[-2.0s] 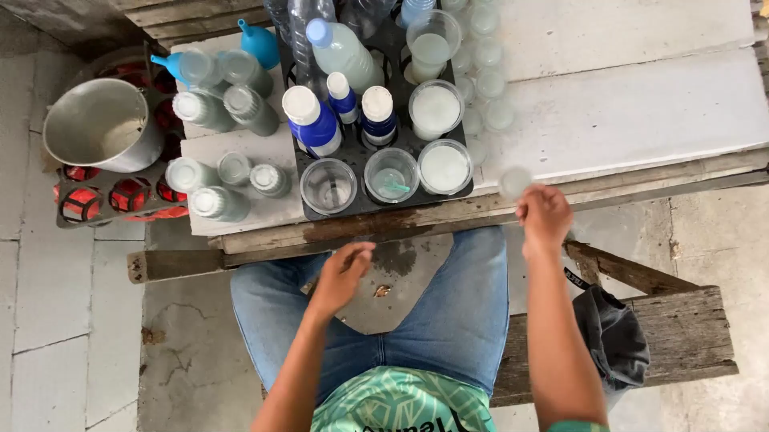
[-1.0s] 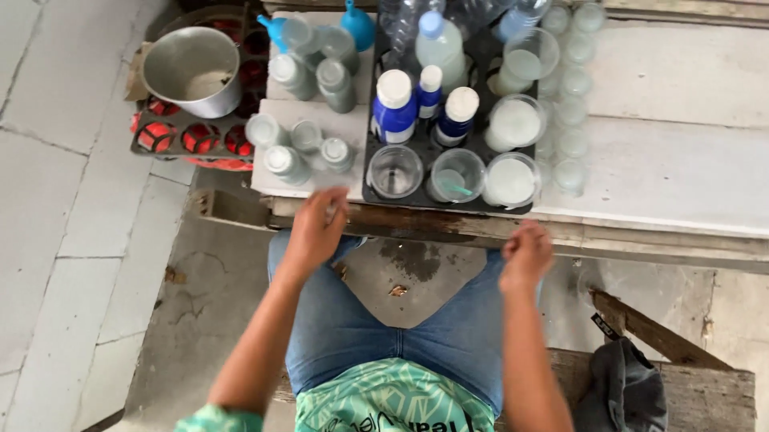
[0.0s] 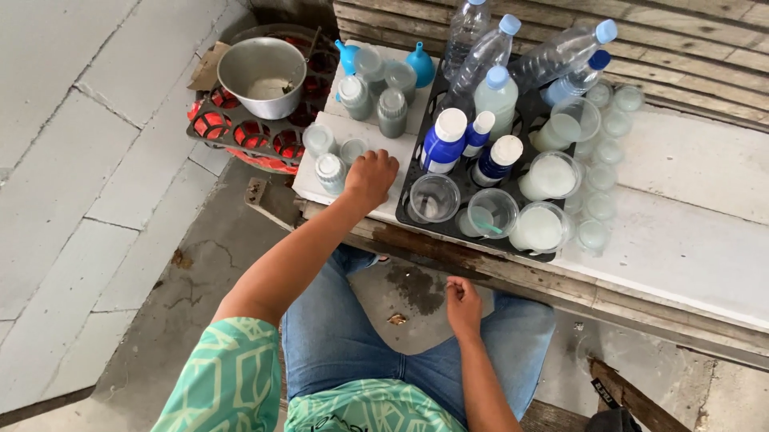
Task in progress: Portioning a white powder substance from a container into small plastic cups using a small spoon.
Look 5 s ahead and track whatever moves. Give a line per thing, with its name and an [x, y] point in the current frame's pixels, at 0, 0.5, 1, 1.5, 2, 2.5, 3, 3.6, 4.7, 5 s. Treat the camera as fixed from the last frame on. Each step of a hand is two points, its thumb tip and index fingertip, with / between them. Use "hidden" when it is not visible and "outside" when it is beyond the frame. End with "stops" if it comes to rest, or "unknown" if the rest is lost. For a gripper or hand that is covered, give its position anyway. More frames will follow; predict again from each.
small clear cup with hinged lid: hidden hidden hidden hidden [367, 186] [415, 277] [424, 289] [424, 291] [429, 278] [438, 257]
left hand: [380, 184]/[385, 169] [384, 194]/[386, 166] [380, 188]/[383, 163] [383, 194]/[384, 164] [373, 206]/[369, 166] [421, 309]/[410, 282] [421, 287]/[407, 279] [416, 278]/[412, 295] [419, 267]/[413, 287] [429, 249]/[421, 269]
right hand: [451, 286]/[447, 280] [447, 287]/[442, 282] [447, 287]/[441, 281] [445, 286]/[440, 281] [440, 284]/[435, 279] [422, 281]/[417, 279] [430, 287]/[429, 278] [474, 260]/[474, 255] [481, 221]/[482, 231] [479, 227]/[477, 226]

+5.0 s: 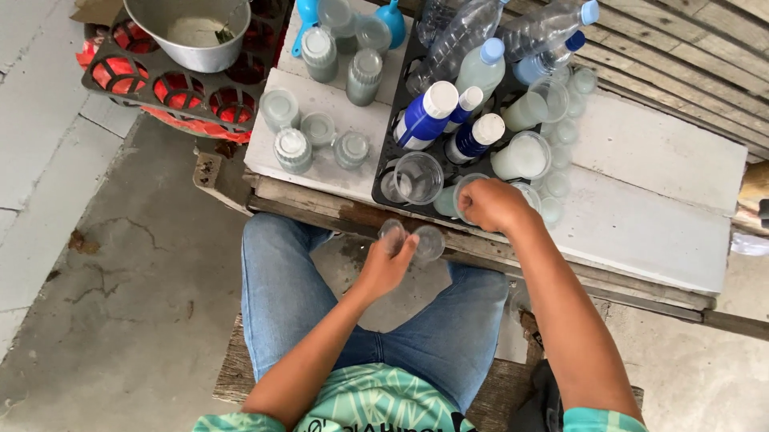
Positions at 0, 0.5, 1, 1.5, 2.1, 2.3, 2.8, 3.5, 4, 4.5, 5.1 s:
small clear cup with hinged lid: [425, 244] [432, 217] [433, 203] stops
small teal plastic spoon: hidden [467, 202] [470, 188] [472, 191] [476, 202] [483, 200] [483, 200] [477, 193] [477, 203] [492, 200] [494, 192]
left hand: [415, 234]/[404, 255] [416, 211]/[413, 232] [422, 197]/[416, 223] [423, 193]/[416, 216] [423, 192]/[417, 216] [422, 192]/[416, 217] [421, 194]/[417, 217] [416, 194]/[417, 215] stops
right hand: [468, 212]/[462, 210] [480, 209]/[477, 198] [485, 194]/[483, 191] [487, 194]/[484, 189] [501, 200]/[490, 197] [520, 202]/[511, 194] [524, 202]/[518, 196] [494, 196]/[490, 189] [498, 203]/[489, 199] [533, 203]/[528, 196] [533, 198]/[530, 189]

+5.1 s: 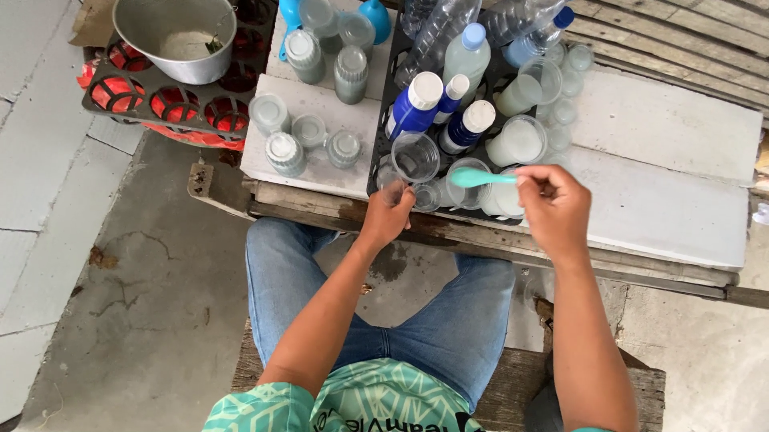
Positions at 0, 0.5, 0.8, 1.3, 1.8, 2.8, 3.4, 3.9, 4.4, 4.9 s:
small teal plastic spoon: [483, 178] [466, 191] [470, 192] [484, 188] [485, 177] [479, 193] [472, 191] [496, 184] [466, 187] [479, 191]
right hand: [521, 181]/[517, 171] [479, 192]/[473, 188] [495, 192]/[489, 188] [524, 187]/[519, 181] [527, 180]/[523, 174] [517, 197]/[511, 187] [507, 194]/[503, 185] [534, 191]/[530, 183] [480, 190]/[474, 185] [515, 193]/[505, 185]

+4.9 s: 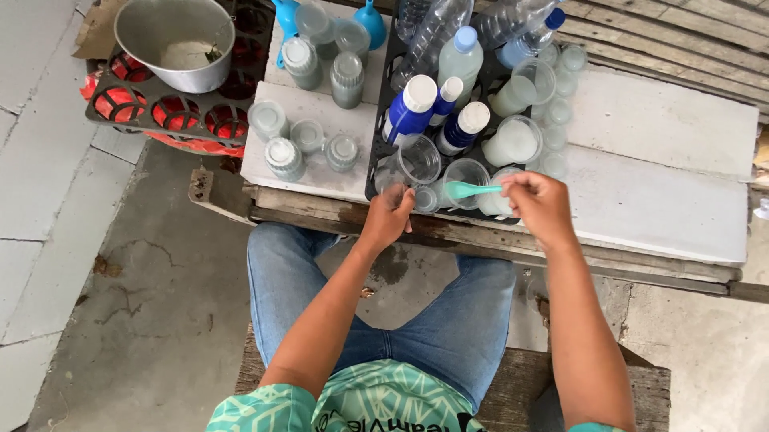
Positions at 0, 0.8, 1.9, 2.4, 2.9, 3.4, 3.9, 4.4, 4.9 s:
small teal plastic spoon: [475, 190] [480, 180] [467, 194] [482, 187] [485, 179] [461, 187] [469, 194] [478, 190] [488, 182]
right hand: [510, 191]/[501, 183] [520, 185]/[517, 177] [485, 195]/[477, 188] [521, 188]/[518, 182] [522, 186]/[517, 179] [474, 190]/[468, 188] [496, 195]/[489, 189] [519, 192]/[515, 184] [526, 187]/[523, 177]

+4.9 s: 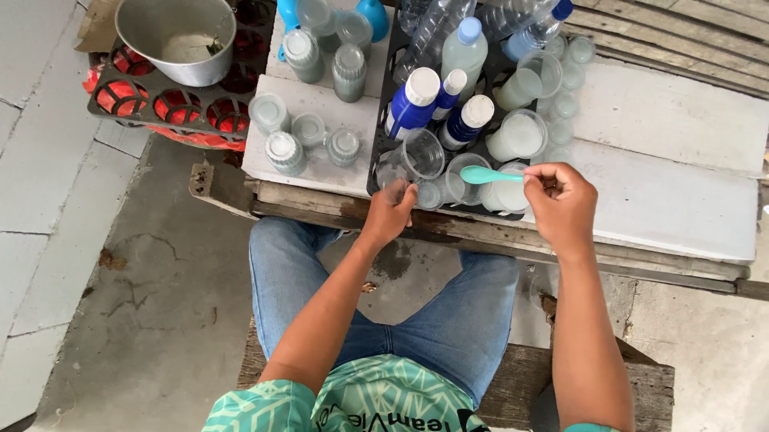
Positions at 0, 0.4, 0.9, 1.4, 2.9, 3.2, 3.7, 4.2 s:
small teal plastic spoon: [491, 176] [467, 184] [472, 188] [487, 184] [475, 187] [489, 183] [472, 188] [472, 180]
right hand: [530, 181]/[527, 171] [485, 185]/[477, 181] [496, 192]/[488, 185] [527, 184]/[523, 175] [504, 187]/[496, 179] [529, 182]/[524, 173] [506, 188]/[498, 179] [493, 182]/[487, 175]

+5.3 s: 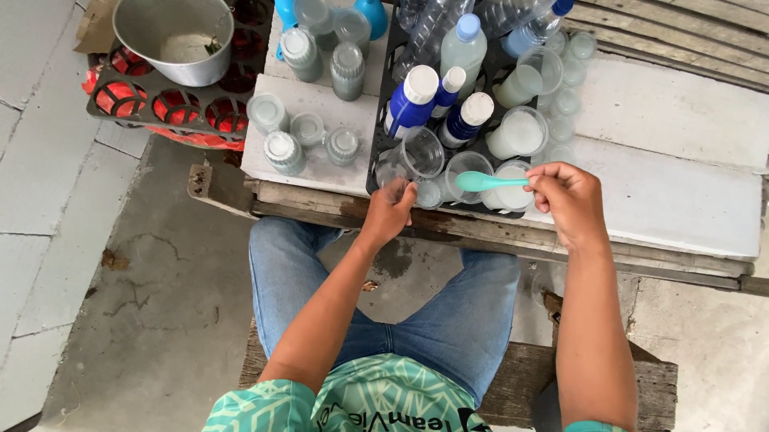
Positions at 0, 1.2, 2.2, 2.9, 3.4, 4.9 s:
small teal plastic spoon: [490, 182] [464, 189] [469, 189] [463, 189] [478, 184] [465, 191]
right hand: [531, 180]/[528, 174] [475, 188]/[470, 185] [502, 189]/[499, 179] [480, 190]/[473, 187] [511, 186]/[504, 180] [478, 191]/[472, 188]

